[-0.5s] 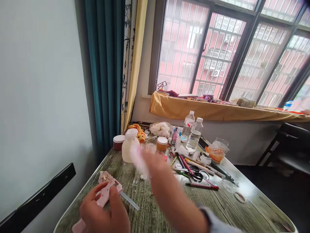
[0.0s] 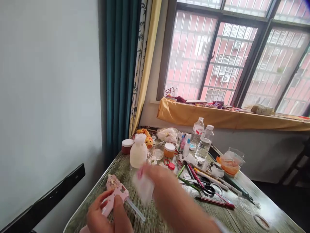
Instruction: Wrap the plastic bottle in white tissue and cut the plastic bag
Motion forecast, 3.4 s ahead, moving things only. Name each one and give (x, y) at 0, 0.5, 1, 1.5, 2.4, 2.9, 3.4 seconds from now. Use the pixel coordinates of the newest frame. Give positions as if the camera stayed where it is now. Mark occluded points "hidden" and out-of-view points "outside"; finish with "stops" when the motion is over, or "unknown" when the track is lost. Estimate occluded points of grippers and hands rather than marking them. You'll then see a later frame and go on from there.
white tissue sheet: hidden (164, 185) (197, 188) (197, 189) stops
pink hot glue gun: (114, 191) (115, 191) (123, 194) stops

